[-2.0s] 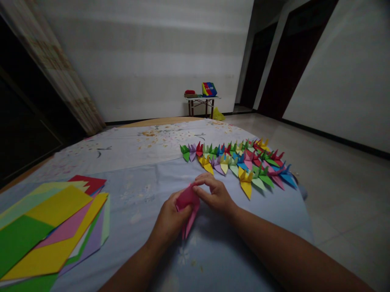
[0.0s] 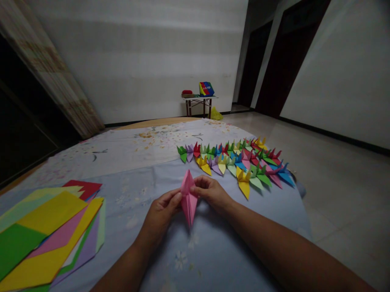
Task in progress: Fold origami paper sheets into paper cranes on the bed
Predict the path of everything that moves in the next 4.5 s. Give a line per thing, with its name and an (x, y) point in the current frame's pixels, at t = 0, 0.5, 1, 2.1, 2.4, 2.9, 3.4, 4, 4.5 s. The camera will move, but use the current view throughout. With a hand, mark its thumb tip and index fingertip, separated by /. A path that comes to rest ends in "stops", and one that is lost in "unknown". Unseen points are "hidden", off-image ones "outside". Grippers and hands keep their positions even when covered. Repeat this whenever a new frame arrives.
pink folded origami paper: (188, 198) (187, 200) (184, 200) (182, 206) (182, 209) (183, 209) stops
left hand: (184, 194)/(188, 189) (183, 195)/(185, 195) (180, 199)/(183, 194) (177, 203)/(180, 200) (174, 204)/(178, 193) (176, 198)/(177, 190) (182, 208)/(178, 202) (184, 212)/(187, 210) (181, 214)/(185, 205)
right hand: (191, 190)/(193, 187) (189, 193)/(193, 190) (188, 197)/(189, 195) (185, 200)/(187, 198) (185, 203)/(186, 199) (188, 205)/(185, 203) (187, 204)/(190, 193) (188, 200)/(188, 199) (188, 213)/(188, 201)

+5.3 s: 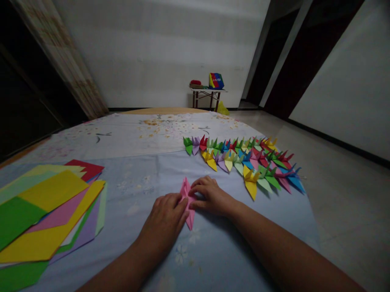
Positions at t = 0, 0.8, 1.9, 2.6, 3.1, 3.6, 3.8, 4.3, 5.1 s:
right hand: (190, 207)/(190, 198) (191, 189)/(184, 188) (186, 185)/(179, 184) (186, 182)/(179, 182) (188, 177)/(187, 176) (187, 186)/(186, 183) (188, 185)/(187, 182) (189, 186)/(189, 186) (189, 184)/(189, 185)

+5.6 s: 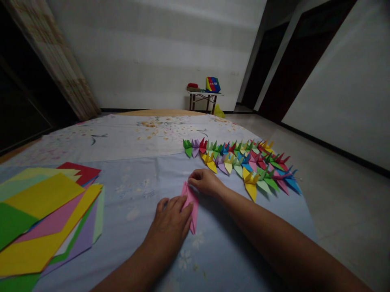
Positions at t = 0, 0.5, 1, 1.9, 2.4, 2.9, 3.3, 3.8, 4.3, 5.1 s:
left hand: (189, 218)/(194, 207) (189, 217)/(194, 206) (189, 217)/(194, 206) (189, 216)/(194, 207) (183, 209)/(188, 198) (186, 216)/(189, 200) (192, 206)/(196, 192) (187, 183)/(186, 177) (188, 178)/(190, 183) (189, 176)/(190, 179)
right hand: (190, 181)/(189, 183) (184, 189)/(187, 186) (182, 190)/(187, 186) (189, 176)/(190, 179) (194, 206)/(194, 199) (193, 223)/(194, 199) (193, 223)/(194, 199) (193, 218)/(195, 199) (194, 183)/(190, 184) (188, 180)/(191, 184)

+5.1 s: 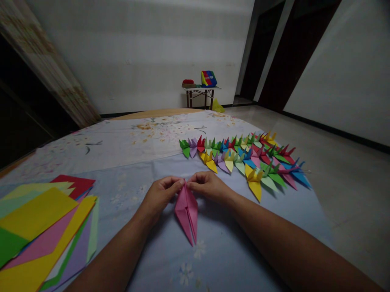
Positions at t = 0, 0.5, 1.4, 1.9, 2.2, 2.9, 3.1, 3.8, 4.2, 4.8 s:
left hand: (186, 181)/(187, 184) (189, 185)/(187, 184) (183, 177)/(187, 186) (186, 184)/(187, 184) (186, 185)/(186, 186) (181, 177)/(185, 186) (185, 182)/(184, 187) (182, 188)/(181, 187) (180, 231)/(186, 217) (190, 236)/(188, 223)
right hand: (185, 185)/(189, 188) (184, 187)/(190, 189) (184, 186)/(189, 189) (184, 187)/(190, 190) (184, 188)/(189, 191) (182, 189)/(187, 191) (185, 186)/(187, 190) (192, 228)/(187, 222) (192, 229)/(186, 225) (195, 217)/(188, 213)

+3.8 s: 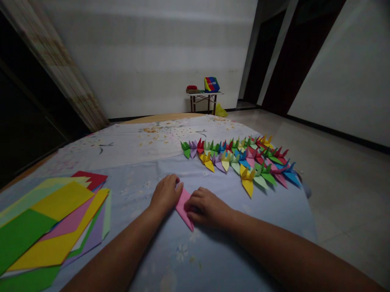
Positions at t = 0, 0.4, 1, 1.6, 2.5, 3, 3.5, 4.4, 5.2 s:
left hand: (182, 183)/(181, 183) (178, 217)/(184, 206) (187, 222)/(186, 213) (189, 225)/(191, 208) (191, 225)/(191, 212) (192, 228)/(192, 211) (191, 234)/(194, 216) (174, 217)/(184, 204) (187, 219)/(191, 205)
right hand: (189, 216)/(185, 211) (189, 217)/(184, 213) (192, 207)/(186, 204) (192, 205)/(184, 201) (184, 206)/(176, 198) (183, 192)/(178, 188) (185, 191)/(179, 186) (200, 243)/(189, 237) (200, 215)/(193, 212)

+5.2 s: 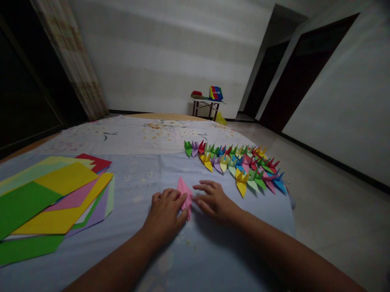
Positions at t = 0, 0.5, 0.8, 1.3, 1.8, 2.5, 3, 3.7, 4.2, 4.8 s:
left hand: (186, 207)/(190, 197) (179, 208)/(188, 196) (179, 206)/(183, 193) (191, 223)/(184, 201) (188, 216)/(182, 196) (184, 219)/(183, 216) (187, 202)/(189, 201) (186, 195)/(186, 199) (184, 196)/(182, 199) (188, 211)/(189, 200)
right hand: (198, 204)/(191, 202) (185, 190)/(180, 185) (190, 188)/(188, 185) (191, 201)/(188, 185) (197, 194)/(199, 186) (192, 200)/(190, 196) (192, 199)/(190, 196) (191, 194)/(193, 195) stops

